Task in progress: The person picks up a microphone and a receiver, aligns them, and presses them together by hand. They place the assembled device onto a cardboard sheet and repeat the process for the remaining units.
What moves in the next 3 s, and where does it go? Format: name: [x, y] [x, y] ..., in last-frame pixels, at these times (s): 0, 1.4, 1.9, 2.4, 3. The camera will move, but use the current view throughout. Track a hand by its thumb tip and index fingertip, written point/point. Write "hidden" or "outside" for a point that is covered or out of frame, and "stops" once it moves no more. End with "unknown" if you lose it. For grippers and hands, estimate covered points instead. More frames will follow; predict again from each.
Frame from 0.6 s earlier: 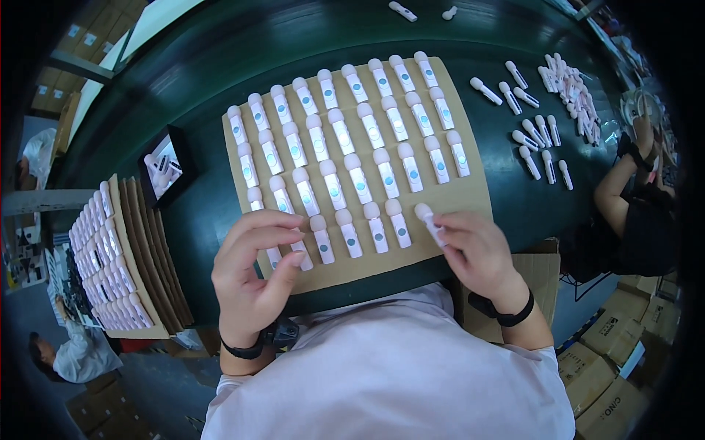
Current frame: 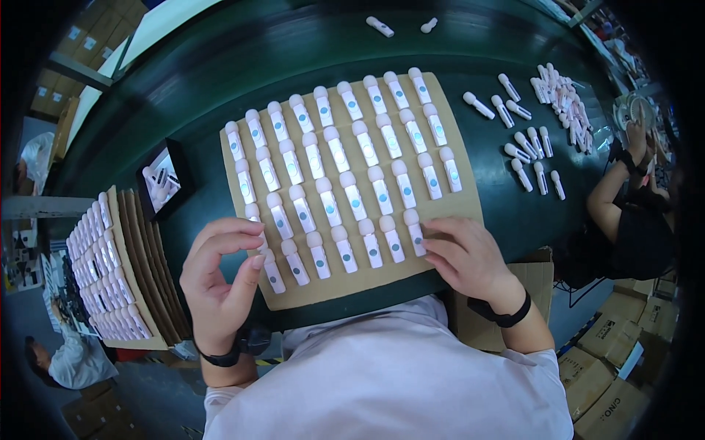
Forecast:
small pink-white microphone-shaped device: [380, 26] [328, 36] [316, 29] [202, 144] [264, 280]
small pink-white microphone-shaped device: [428, 25] [390, 20] [378, 23] [450, 95] [431, 318]
left hand: [258, 255]/[254, 241] [308, 38]/[320, 35] [295, 36]/[297, 32] [181, 174]/[192, 153] [270, 282]/[253, 254]
right hand: [435, 255]/[431, 244] [392, 29]/[393, 29] [381, 31]/[375, 27] [428, 135]/[405, 107] [420, 283]/[423, 259]

